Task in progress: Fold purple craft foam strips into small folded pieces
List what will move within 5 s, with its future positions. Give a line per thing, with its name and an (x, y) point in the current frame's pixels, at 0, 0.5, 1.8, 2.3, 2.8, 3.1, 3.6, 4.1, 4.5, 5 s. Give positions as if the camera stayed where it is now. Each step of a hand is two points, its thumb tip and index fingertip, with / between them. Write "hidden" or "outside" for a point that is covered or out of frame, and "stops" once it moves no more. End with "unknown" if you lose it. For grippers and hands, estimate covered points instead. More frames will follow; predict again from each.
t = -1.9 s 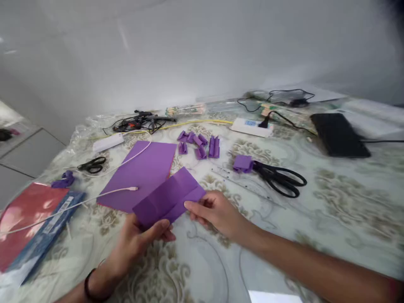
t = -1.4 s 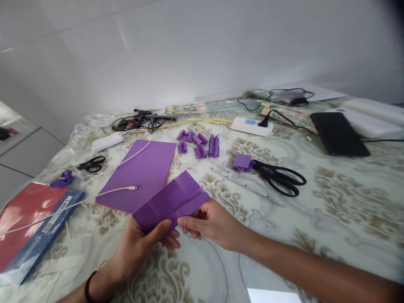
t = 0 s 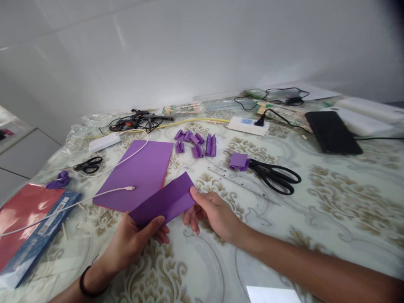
creased purple craft strip: (164, 202) (167, 202) (165, 190) (157, 201) (159, 198) (164, 189) (181, 193) (176, 198) (159, 189) (160, 184)
left hand: (166, 217)/(166, 231) (170, 219)/(169, 236) (155, 206)/(156, 222) (169, 217)/(170, 238) (157, 210)/(161, 230) (144, 196)/(147, 216) (160, 213)/(169, 227) (165, 219)/(164, 240) (147, 205)/(145, 218) (136, 190)/(141, 206)
right hand: (189, 186)/(186, 224) (176, 206)/(186, 230) (185, 192)/(193, 217) (176, 211)/(183, 232) (177, 212)/(184, 236) (181, 203)/(188, 227) (179, 210)/(186, 224) (179, 216)/(184, 228) (183, 201)/(190, 219) (182, 202)/(186, 217)

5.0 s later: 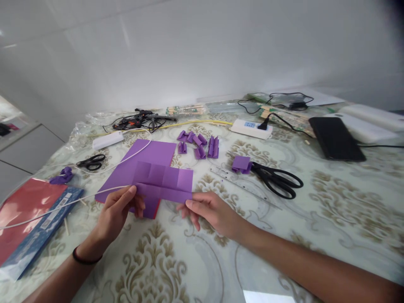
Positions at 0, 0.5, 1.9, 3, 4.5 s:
creased purple craft strip: (163, 183) (170, 215) (171, 212) (173, 215) (171, 215)
left hand: (138, 188)/(143, 204) (155, 205)/(152, 207) (152, 209)/(162, 206) (154, 223)/(171, 213) (162, 212)/(171, 211)
right hand: (184, 201)/(187, 217) (181, 212)/(177, 211) (187, 200)/(181, 201) (182, 204)/(182, 203) (182, 206)/(175, 202)

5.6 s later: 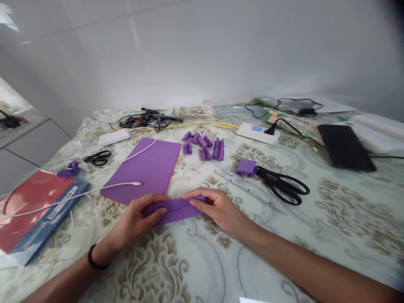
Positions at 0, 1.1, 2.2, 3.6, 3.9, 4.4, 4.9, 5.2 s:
creased purple craft strip: (175, 210) (175, 225) (177, 220) (171, 231) (170, 234) (169, 239) (165, 247) (165, 246)
left hand: (165, 209)/(170, 200) (165, 207)/(156, 178) (180, 223)/(193, 233) (178, 219)/(188, 219) (177, 221)/(186, 219) (180, 221)/(193, 221) (178, 227)/(190, 232) (180, 226)/(188, 233)
right hand: (188, 201)/(181, 200) (181, 232)/(176, 214) (177, 221)/(186, 228) (176, 223)/(189, 231) (179, 218)/(185, 227) (177, 221)/(191, 230) (180, 217)/(192, 236) (184, 206)/(191, 234)

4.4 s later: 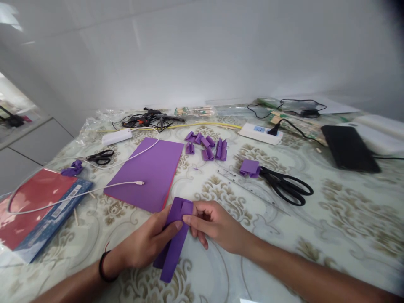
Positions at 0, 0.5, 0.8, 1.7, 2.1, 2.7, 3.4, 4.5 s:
creased purple craft strip: (173, 238) (169, 246) (170, 245) (176, 230) (186, 242) (195, 270) (195, 244) (187, 203)
left hand: (185, 220)/(197, 220) (183, 226)/(194, 231) (184, 226)/(192, 232) (179, 215)/(178, 224) (184, 230)/(175, 243) (195, 249)/(185, 266) (192, 232)/(191, 240) (178, 185)/(173, 199)
right hand: (181, 221)/(195, 230) (184, 216)/(196, 235) (188, 205)/(195, 233) (179, 227)/(194, 239) (190, 241)/(207, 252) (208, 281)/outside (199, 232)/(208, 247) (225, 198)/(224, 205)

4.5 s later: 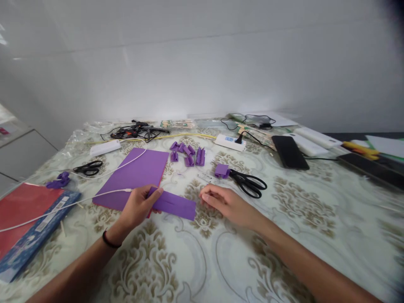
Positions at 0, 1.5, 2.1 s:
creased purple craft strip: (172, 204) (170, 201) (175, 214)
right hand: (201, 196)/(202, 202) (195, 192)/(190, 191) (193, 207)/(180, 211)

